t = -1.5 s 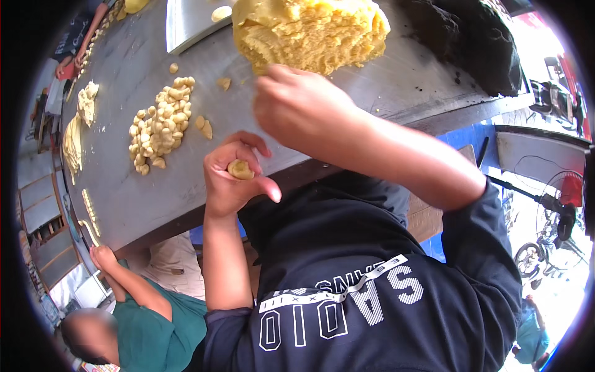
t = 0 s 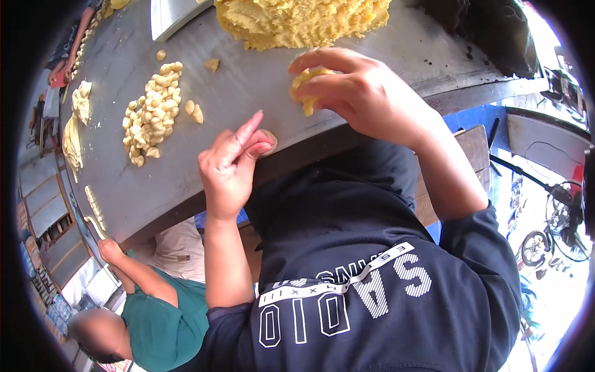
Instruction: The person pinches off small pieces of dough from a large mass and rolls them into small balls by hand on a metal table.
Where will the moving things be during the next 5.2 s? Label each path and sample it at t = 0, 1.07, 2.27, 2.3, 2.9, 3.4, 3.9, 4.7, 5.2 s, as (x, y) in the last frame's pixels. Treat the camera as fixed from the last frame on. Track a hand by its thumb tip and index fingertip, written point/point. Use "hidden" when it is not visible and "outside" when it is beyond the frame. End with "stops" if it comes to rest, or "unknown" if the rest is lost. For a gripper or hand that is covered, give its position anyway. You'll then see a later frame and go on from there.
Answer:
small pale dough piece: (212, 65) (212, 65) (233, 126) (233, 125) (233, 128) (232, 130) (244, 138) (267, 153) (246, 128)
small lump of yellow filling: (307, 88) (322, 53) (331, 76) (332, 76) (327, 64) (343, 84) (251, 100) hidden hidden
left hand: (268, 143)/(260, 112) (266, 105)/(254, 105) (242, 138)/(234, 125) (242, 138)/(231, 125) (268, 69)/(260, 81) (222, 126)/(216, 123) (220, 106)/(218, 84) (310, 164)/(279, 136) (235, 128)/(265, 117)
right hand: (319, 104)/(308, 92) (339, 83)/(328, 75) (340, 90)/(334, 77) (345, 88)/(337, 78) (336, 77)/(333, 70) (345, 98)/(340, 81) (274, 120)/(267, 108) (264, 138)/(238, 118) (321, 94)/(309, 81)

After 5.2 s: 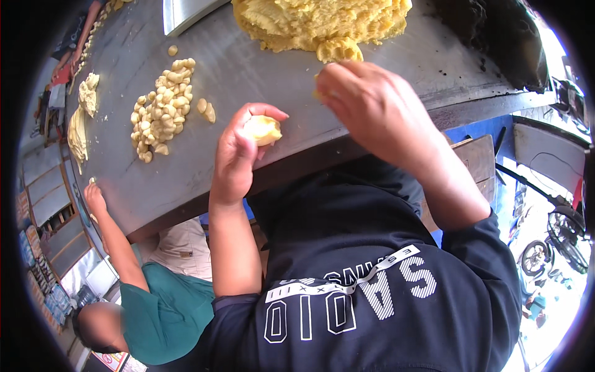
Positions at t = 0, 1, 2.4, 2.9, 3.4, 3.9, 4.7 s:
small pale dough piece: (263, 130) (279, 152) hidden hidden (264, 125) (271, 138) (267, 138)
left hand: (253, 129)/(281, 119) (317, 168)/(294, 143) (197, 144)/(226, 161) (235, 141)/(239, 160) (265, 127)/(261, 105) (279, 147)/(273, 104) (262, 145)/(256, 138)
right hand: (337, 98)/(326, 85) (301, 151)/(301, 130) (414, 30)/(405, 14) (380, 80)/(368, 64) (336, 81)/(336, 78) (351, 82)/(345, 75) (354, 99)/(343, 84)

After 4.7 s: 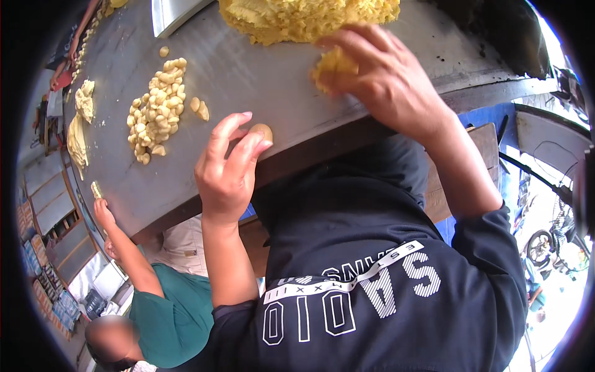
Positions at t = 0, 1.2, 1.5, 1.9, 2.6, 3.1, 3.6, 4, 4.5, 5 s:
small pale dough piece: (203, 110) (203, 110) (202, 113) (223, 104) (252, 132) (256, 133) (261, 135) (260, 130) (263, 130) (266, 130)
small lump of yellow filling: (333, 71) (325, 74) (336, 78) (345, 72) (351, 70) (344, 76) (337, 83) (332, 88) (273, 92) (273, 131)
left hand: (257, 141)/(250, 135) (178, 106)/(165, 90) (210, 116)/(194, 110) (194, 104)/(177, 92) (261, 142)/(247, 113) (307, 46)/(281, 56) (265, 45)/(281, 49) (247, 127)/(243, 124) (240, 99)/(240, 74) (297, 121)/(279, 115)
right hand: (347, 90)/(335, 75) (343, 88)/(331, 78) (346, 92)/(337, 74) (346, 84)/(341, 69) (350, 90)/(346, 74) (341, 85)/(347, 70) (344, 76)/(338, 65) (351, 102)/(342, 84) (293, 112)/(280, 93) (296, 155)/(277, 142)

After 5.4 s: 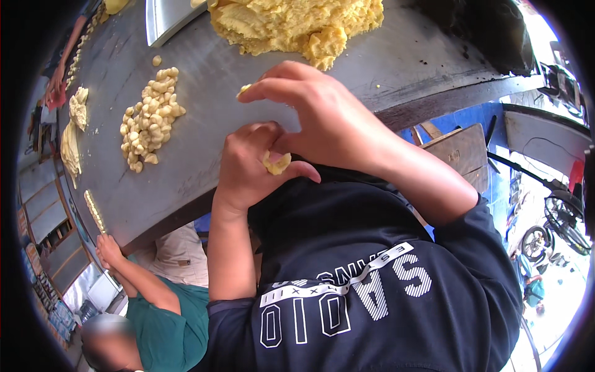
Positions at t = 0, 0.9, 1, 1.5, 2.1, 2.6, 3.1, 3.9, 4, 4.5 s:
small pale dough piece: (276, 163) (269, 139) (269, 148) (263, 146) (259, 149) (252, 137) (246, 126) (251, 150) stops
small lump of yellow filling: hidden hidden hidden hidden hidden hidden hidden (282, 107) (293, 98) (360, 79)
left hand: (313, 173)/(283, 140) (297, 147)/(280, 131) (306, 161)/(280, 139) (294, 142)/(274, 133) (306, 150)/(268, 146) (212, 132)/(236, 140) (247, 127)/(236, 98) (256, 151)/(234, 118) (248, 154)/(235, 135) (244, 123)/(235, 123)
right hand: (277, 138)/(248, 101) (301, 122)/(291, 91) (295, 145)/(273, 105) (284, 135)/(273, 108) (337, 74)/(323, 67) (354, 33)/(331, 10) (338, 70)/(326, 63) (301, 126)/(291, 120) (303, 121)/(293, 116) (368, 95)/(361, 86)

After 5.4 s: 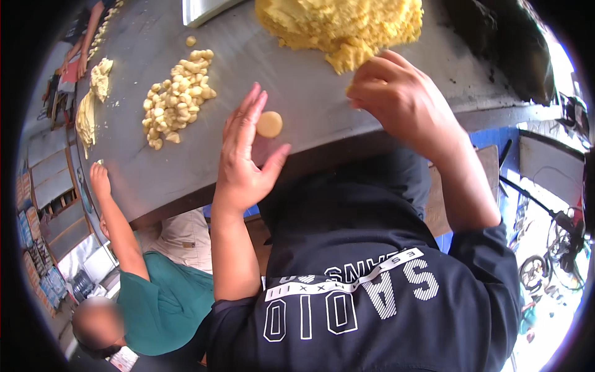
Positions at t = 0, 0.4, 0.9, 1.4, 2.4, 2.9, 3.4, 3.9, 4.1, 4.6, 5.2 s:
small pale dough piece: hidden hidden hidden hidden (227, 103) (286, 110) (272, 111) (268, 122) (273, 121) hidden hidden
small lump of yellow filling: (352, 90) (362, 86) (359, 84) (361, 78) (367, 82) (379, 69) (379, 69) (379, 69) (379, 69) (379, 69) (361, 86)
handful of pale dough pieces: hidden hidden (216, 65) (233, 92) stops
left hand: (286, 136)/(264, 93) (194, 64)/(164, 41) (210, 78)/(216, 51) (237, 113)/(218, 97) (211, 111)/(207, 96) (279, 115)/(278, 96) (263, 111)/(263, 100) (277, 130)/(272, 117) (273, 123)/(274, 111) (283, 126)/(280, 131) (217, 124)/(203, 115)
right hand: (369, 98)/(361, 91) (370, 99)/(365, 95) (364, 100)/(361, 92) (370, 94)/(361, 77) (372, 98)/(367, 82) (302, 121)/(301, 105) (301, 112)/(285, 82) (304, 103)/(304, 81) (305, 114)/(297, 92) (305, 108)/(302, 97) (368, 94)/(356, 81)

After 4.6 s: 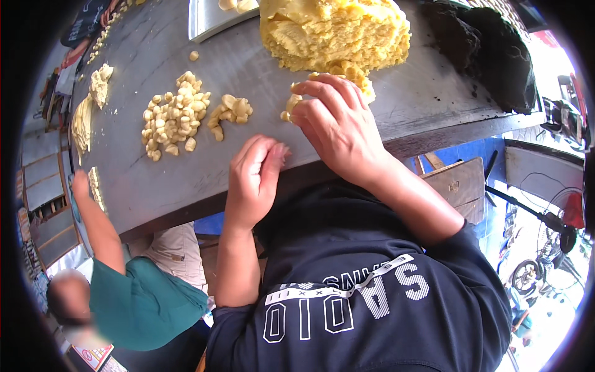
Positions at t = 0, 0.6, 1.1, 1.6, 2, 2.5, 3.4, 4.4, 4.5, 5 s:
small pale dough piece: hidden hidden (263, 143) (266, 143) (268, 140) (269, 141) (272, 142) (288, 144) (286, 148) (297, 170)
small lump of yellow filling: (365, 89) (348, 106) (349, 97) (355, 90) (357, 117) (371, 104) (345, 109) (304, 142) (300, 145) hidden
left hand: (277, 143)/(274, 148) (214, 141)/(200, 131) (262, 150)/(256, 129) (266, 148)/(266, 133) (274, 154)/(273, 137) (331, 99)/(316, 103) (259, 140)/(252, 136) (294, 138)/(285, 131) (293, 138)/(282, 135) (329, 175)/(304, 155)
right hand: (298, 126)/(295, 117) (355, 113)/(344, 101) (367, 107)/(354, 95) (369, 105)/(362, 100) (365, 120)/(359, 113) (367, 111)/(373, 95) (359, 123)/(350, 110) (309, 156)/(308, 142) (307, 162)/(304, 150) (307, 156)/(292, 126)

